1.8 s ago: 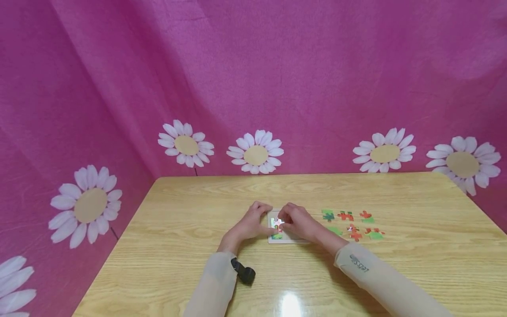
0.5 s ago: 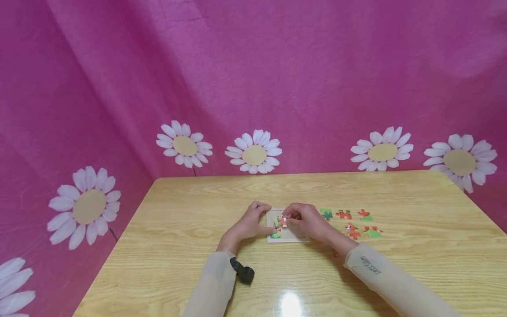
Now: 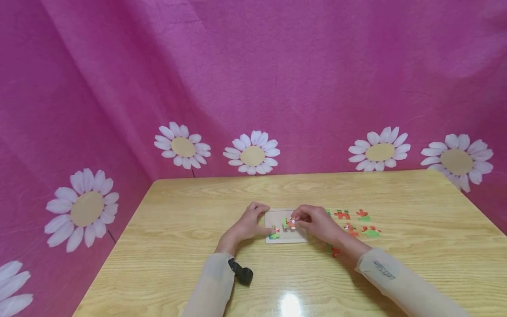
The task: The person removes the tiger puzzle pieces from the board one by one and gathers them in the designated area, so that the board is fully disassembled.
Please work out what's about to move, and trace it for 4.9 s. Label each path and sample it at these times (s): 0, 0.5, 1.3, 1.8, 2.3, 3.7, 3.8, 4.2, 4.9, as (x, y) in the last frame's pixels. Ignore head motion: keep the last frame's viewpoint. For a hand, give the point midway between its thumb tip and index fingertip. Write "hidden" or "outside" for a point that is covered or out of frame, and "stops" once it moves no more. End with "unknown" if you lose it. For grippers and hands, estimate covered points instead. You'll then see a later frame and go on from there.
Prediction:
orange, white and green puzzle piece: (289, 225) (300, 227) (322, 234) (334, 241) (348, 245) (357, 250) (355, 252) (355, 252) hidden
right hand: (296, 218) (305, 222) (325, 229) (339, 234) (352, 238) (357, 241) (354, 240) (335, 237) (300, 229)

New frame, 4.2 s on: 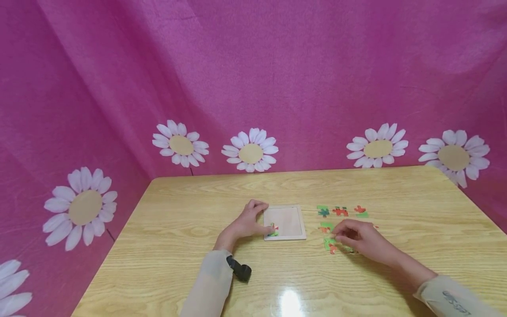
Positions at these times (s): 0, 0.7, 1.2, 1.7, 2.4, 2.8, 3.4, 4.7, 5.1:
mostly green corner puzzle piece: (273, 232) (273, 232) (273, 232) (272, 229) (275, 231) (275, 230) (283, 229) (314, 232) (327, 237)
right hand: (333, 234) (298, 226) (280, 223) (276, 224) (278, 223) (279, 221) (287, 221) (315, 223) (328, 227)

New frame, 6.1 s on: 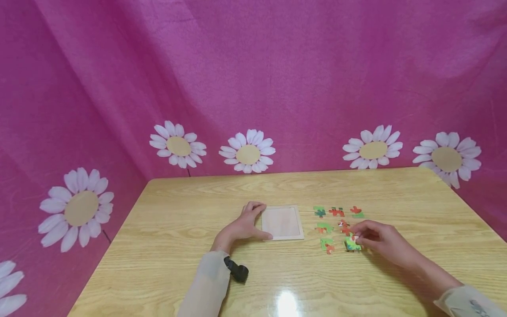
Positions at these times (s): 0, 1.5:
mostly green corner puzzle piece: (353, 244) (373, 246)
right hand: (351, 232) (371, 237)

